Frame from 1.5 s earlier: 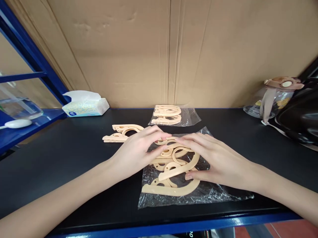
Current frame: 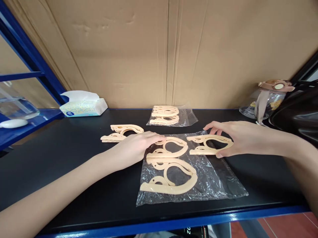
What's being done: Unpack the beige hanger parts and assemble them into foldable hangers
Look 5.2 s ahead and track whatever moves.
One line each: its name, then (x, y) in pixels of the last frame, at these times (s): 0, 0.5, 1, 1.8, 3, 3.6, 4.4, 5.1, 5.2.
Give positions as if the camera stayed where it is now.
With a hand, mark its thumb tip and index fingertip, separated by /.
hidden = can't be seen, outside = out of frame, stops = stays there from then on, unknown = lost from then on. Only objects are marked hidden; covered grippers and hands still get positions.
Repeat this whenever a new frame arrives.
folded beige hanger: (211, 144) (191, 146) (182, 146) (168, 146) hidden (169, 143) stops
folded beige hanger: (123, 132) (123, 132) (123, 132) hidden (173, 147) (175, 140) (183, 141) (208, 161) (201, 162)
left hand: (148, 143)/(167, 140) (146, 140)/(163, 140) (148, 137)/(153, 137) (145, 134)/(152, 129) (169, 162)/(175, 130) (162, 152)/(164, 125) (170, 159)/(172, 123) (138, 178)/(145, 174) (139, 178)/(147, 174)
right hand: (216, 153)/(204, 131) (196, 158)/(188, 132) (196, 156)/(186, 134) (186, 153)/(179, 135) (192, 149)/(182, 134) (194, 134)/(187, 122) (189, 155)/(179, 128) (221, 173)/(194, 143) (211, 177)/(186, 146)

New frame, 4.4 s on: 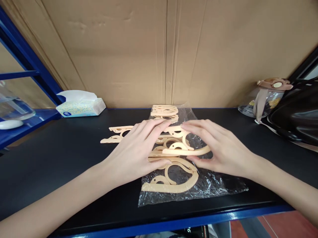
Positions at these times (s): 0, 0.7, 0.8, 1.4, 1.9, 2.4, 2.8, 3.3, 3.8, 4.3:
clear plastic bag for hangers: (189, 171) (187, 167) (188, 166) (187, 166) (186, 165) (183, 166) (183, 166) (183, 166) (186, 167) (186, 167)
folded beige hanger: (185, 141) (210, 160) (203, 162) (184, 169) (175, 170) (173, 170) (172, 172) stops
folded beige hanger: (117, 134) (117, 134) (117, 134) (117, 134) (117, 134) (117, 134) (117, 134) (131, 135) (129, 137) (166, 128)
left hand: (172, 159)/(173, 122) (138, 179)/(146, 175) (139, 180)/(148, 175) (141, 183)/(148, 173) (143, 177)/(148, 173) (138, 157)/(134, 159) (143, 156)/(136, 158) (125, 136)/(129, 121) (133, 136)/(127, 130) (159, 141)/(159, 113)
right hand: (191, 154)/(180, 127) (223, 173)/(195, 142) (213, 177)/(187, 145) (210, 179)/(183, 141) (205, 175)/(179, 141) (199, 184)/(176, 143) (199, 184)/(176, 146) (202, 173)/(178, 150) (205, 138)/(191, 121) (202, 141)/(193, 127)

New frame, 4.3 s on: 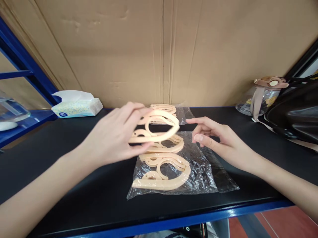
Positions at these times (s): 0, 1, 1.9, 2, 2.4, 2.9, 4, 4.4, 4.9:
folded beige hanger: (156, 127) (172, 140) (208, 139) (218, 141) (200, 149) (184, 151) (167, 150) (167, 149) hidden
left hand: (151, 140)/(152, 112) (165, 156)/(164, 122) (165, 163)/(165, 124) (163, 168)/(165, 132) unknown
right hand: (195, 139)/(186, 126) (190, 140)/(191, 149) (210, 155)/(197, 125) (224, 154)/(206, 129) (209, 169)/(192, 140) (201, 164)/(188, 120) (185, 154)/(178, 126) (195, 138)/(184, 126) (199, 134)/(198, 135)

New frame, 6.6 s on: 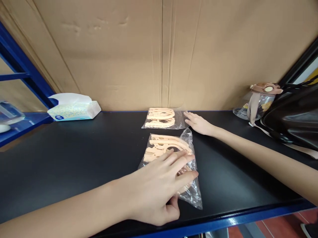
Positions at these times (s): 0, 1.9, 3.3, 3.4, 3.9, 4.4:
clear plastic bag for hangers: (171, 162) (164, 112) (167, 114) (167, 114) (167, 114) (169, 111)
left hand: (178, 197)/(197, 174) (177, 132)/(174, 115) (163, 161)/(168, 144) (163, 161)/(167, 144) (164, 162)/(168, 145) (157, 110)/(151, 107)
right hand: (185, 120)/(182, 113) (183, 115)/(186, 115) (179, 159)/(175, 136) (178, 159)/(175, 136) (178, 159)/(175, 139) (187, 113)/(188, 116)

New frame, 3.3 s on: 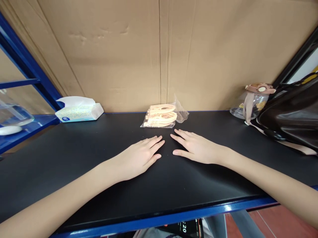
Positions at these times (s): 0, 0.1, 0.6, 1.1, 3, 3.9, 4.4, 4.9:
clear plastic bag for hangers: (164, 114) (164, 114) (164, 114) (166, 112) (219, 120) (221, 121) stops
clear plastic bag for hangers: (160, 123) (160, 123) (160, 123) (160, 123) hidden (169, 109) (194, 111) (217, 112)
left hand: (161, 156)/(165, 142) (160, 156)/(165, 142) (161, 157)/(166, 143) (156, 111)/(150, 108) unknown
right hand: (174, 154)/(172, 135) (174, 154)/(172, 135) (174, 154)/(172, 137) (184, 114)/(185, 116) (219, 111)/(218, 109) (174, 103)/(171, 103) (181, 132)/(180, 128) (185, 133)/(187, 132)

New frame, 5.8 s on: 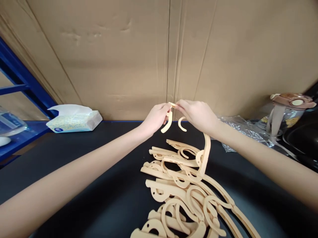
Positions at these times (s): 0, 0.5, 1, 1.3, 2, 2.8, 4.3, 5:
beige foldable hanger: (191, 126) (177, 121) (164, 117) (167, 129) (171, 117) (175, 110) (170, 118) (146, 124)
beige hanger arm: hidden hidden hidden hidden hidden hidden (178, 115) (197, 110)
left hand: (169, 106)/(170, 114) (155, 111)/(157, 119) (166, 115)/(170, 113) (177, 125)/(179, 129) (179, 106)/(178, 114) (172, 103)/(162, 111) (170, 110)/(170, 117) (150, 115)/(149, 121)

